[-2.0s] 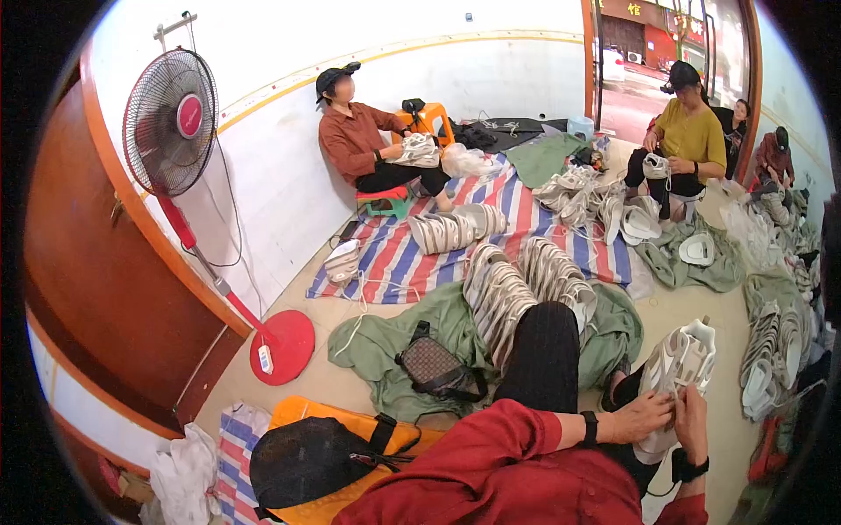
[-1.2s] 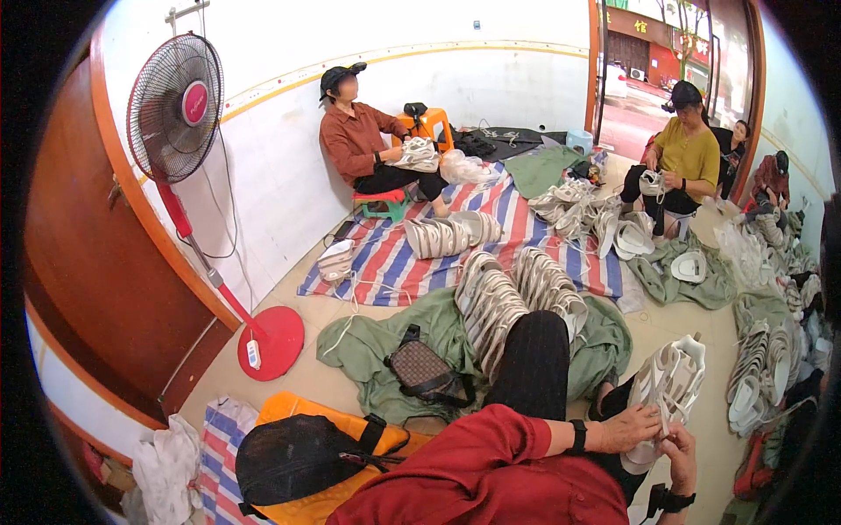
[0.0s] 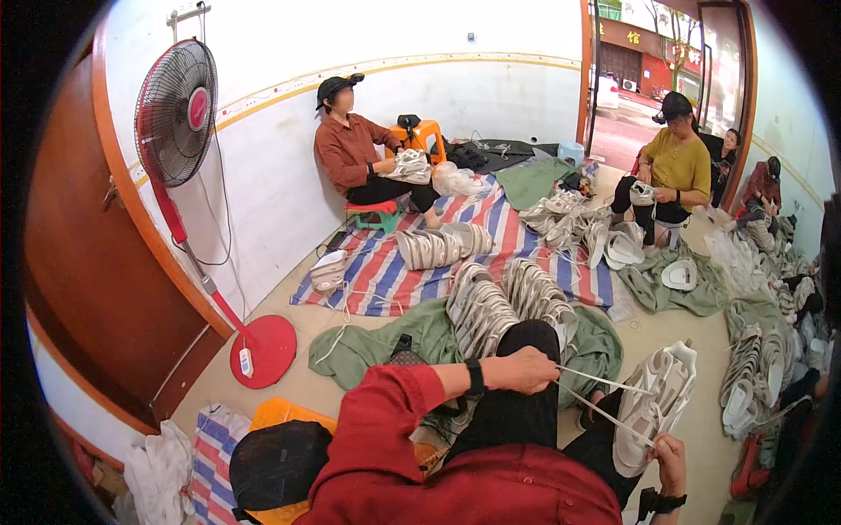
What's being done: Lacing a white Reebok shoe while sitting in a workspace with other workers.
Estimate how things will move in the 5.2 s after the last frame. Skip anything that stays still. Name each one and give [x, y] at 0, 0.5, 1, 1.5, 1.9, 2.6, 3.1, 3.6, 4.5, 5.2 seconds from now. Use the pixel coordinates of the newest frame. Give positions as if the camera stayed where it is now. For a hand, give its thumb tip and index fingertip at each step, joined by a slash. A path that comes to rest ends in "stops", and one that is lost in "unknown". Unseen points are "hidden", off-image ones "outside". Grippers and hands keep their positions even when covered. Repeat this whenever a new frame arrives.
white shoelace: [623, 420] [601, 435] [606, 457] [599, 461] [602, 390] [646, 431] [661, 431] [690, 436] [651, 423] [649, 419]
left hand: [546, 384]/[543, 380] [512, 424]/[507, 424] [517, 479]/[520, 474] [525, 476]/[510, 472] [532, 334]/[527, 346] [615, 432]/[624, 428] [625, 456]/[638, 449] stops
right hand: [661, 442]/[654, 452] [658, 438]/[652, 449] [661, 438]/[654, 450] [662, 437]/[656, 450] [665, 435]/[658, 446] [659, 447]/[657, 450] [684, 456]/[681, 457] [748, 462]/[753, 449] [667, 423]/[668, 414] [655, 424]/[658, 419]

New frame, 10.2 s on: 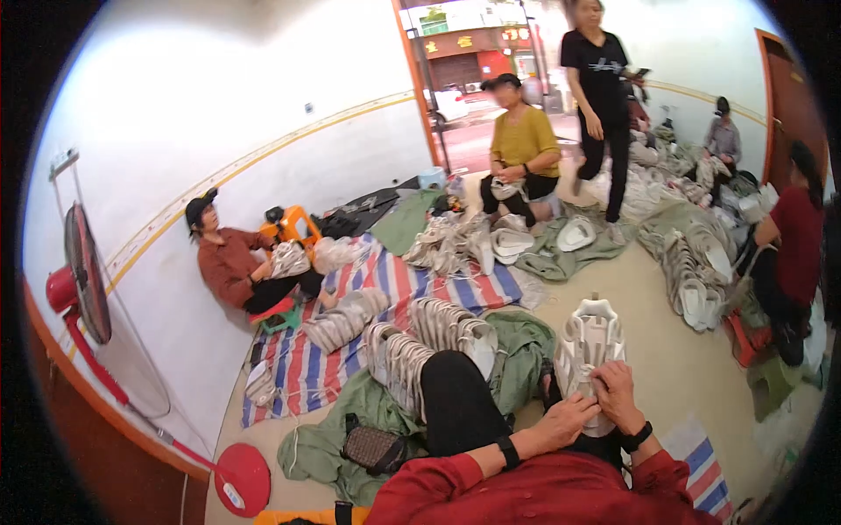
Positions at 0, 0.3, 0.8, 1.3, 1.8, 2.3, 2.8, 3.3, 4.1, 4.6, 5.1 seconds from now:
white shoelace: [586, 381] [599, 382] [595, 377] [592, 378] [592, 376] [590, 376] [591, 376] [589, 376] [593, 370] stops
left hand: [583, 421]/[597, 406] [593, 425]/[599, 417] [592, 421]/[598, 411] [593, 420]/[598, 410] [598, 419]/[600, 416] [596, 421]/[596, 416] [598, 420]/[596, 416] [600, 419]/[597, 415] [309, 226]/[300, 200] [146, 243]/[129, 226] [327, 260]/[317, 216]
right hand: [597, 381]/[596, 376] [611, 381]/[612, 377] [605, 379]/[606, 374] [605, 378]/[604, 375] [604, 376]/[603, 369] [602, 376]/[601, 370] [604, 376]/[603, 368] [605, 375]/[604, 366] [604, 368]/[602, 360] [603, 366]/[602, 359] [608, 361]/[606, 358]

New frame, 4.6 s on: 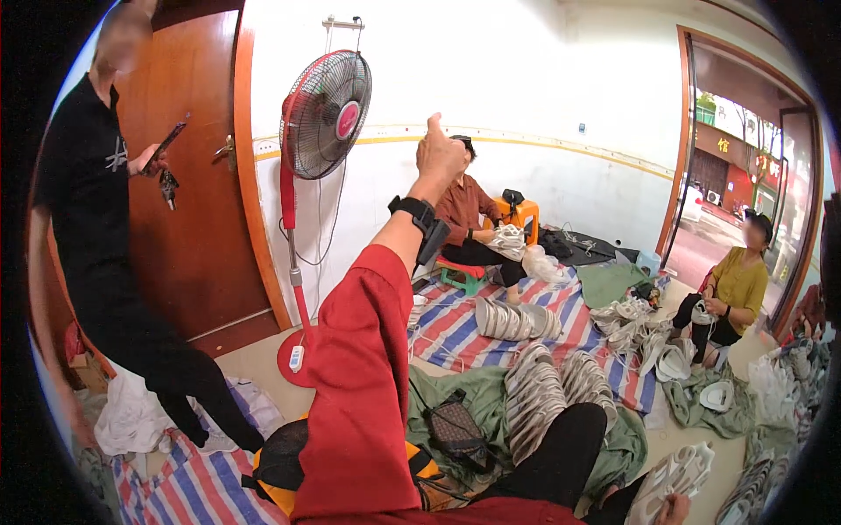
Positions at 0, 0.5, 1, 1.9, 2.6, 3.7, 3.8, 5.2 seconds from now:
left hand: [452, 144]/[438, 118] [591, 277]/[605, 239] [396, 73]/[371, 43] [384, 84]/[363, 57] [436, 120]/[430, 94] [647, 468]/[662, 461] [648, 468]/[664, 462] [647, 488]/[664, 481]
right hand: [667, 502]/[670, 497] [671, 502]/[671, 499] [672, 495]/[672, 493] [673, 494]/[672, 492] [674, 494]/[673, 491] [668, 510]/[669, 508] [667, 510]/[669, 508] [725, 464]/[725, 463]

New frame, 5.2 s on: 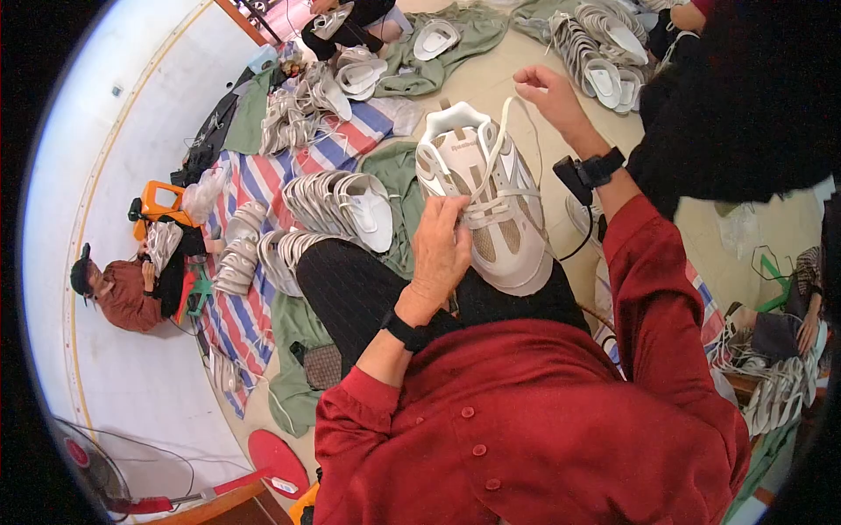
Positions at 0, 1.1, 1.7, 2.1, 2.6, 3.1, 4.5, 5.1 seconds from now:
left hand: [457, 229]/[461, 202] [458, 219]/[461, 205] [459, 217]/[460, 206] [457, 219]/[458, 214] [465, 230]/[471, 218] [470, 233]/[477, 220] [462, 225]/[469, 217] [475, 242]/[480, 234]
right hand: [514, 89]/[512, 86] [503, 208]/[494, 193] [509, 208]/[505, 192] [499, 216]/[494, 203] [503, 226]/[499, 216] [512, 233]/[504, 220] [607, 251]/[605, 247] [518, 216]/[528, 212]

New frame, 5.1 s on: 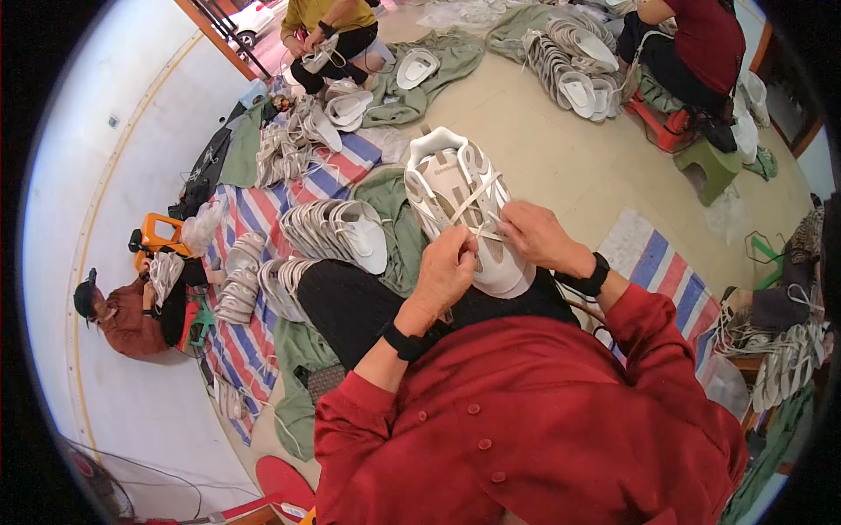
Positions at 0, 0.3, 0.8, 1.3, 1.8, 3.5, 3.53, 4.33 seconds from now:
white shoelace: [477, 218] [485, 228] [477, 228] [450, 266] [441, 282] [394, 247] [388, 248] [451, 230]
left hand: [465, 253]/[470, 245] [466, 250]/[467, 242] [469, 257]/[472, 244] [401, 357]/[402, 350] [391, 388]/[392, 377] [186, 352]/[189, 355] [180, 338]/[181, 340] [443, 245]/[442, 222]
right hand: [503, 227]/[512, 222] [543, 294]/[542, 285] [444, 182]/[437, 164] [458, 174]/[452, 161] [455, 172]/[450, 159] [441, 175]/[436, 160] [438, 176]/[433, 160] [477, 221]/[462, 186]

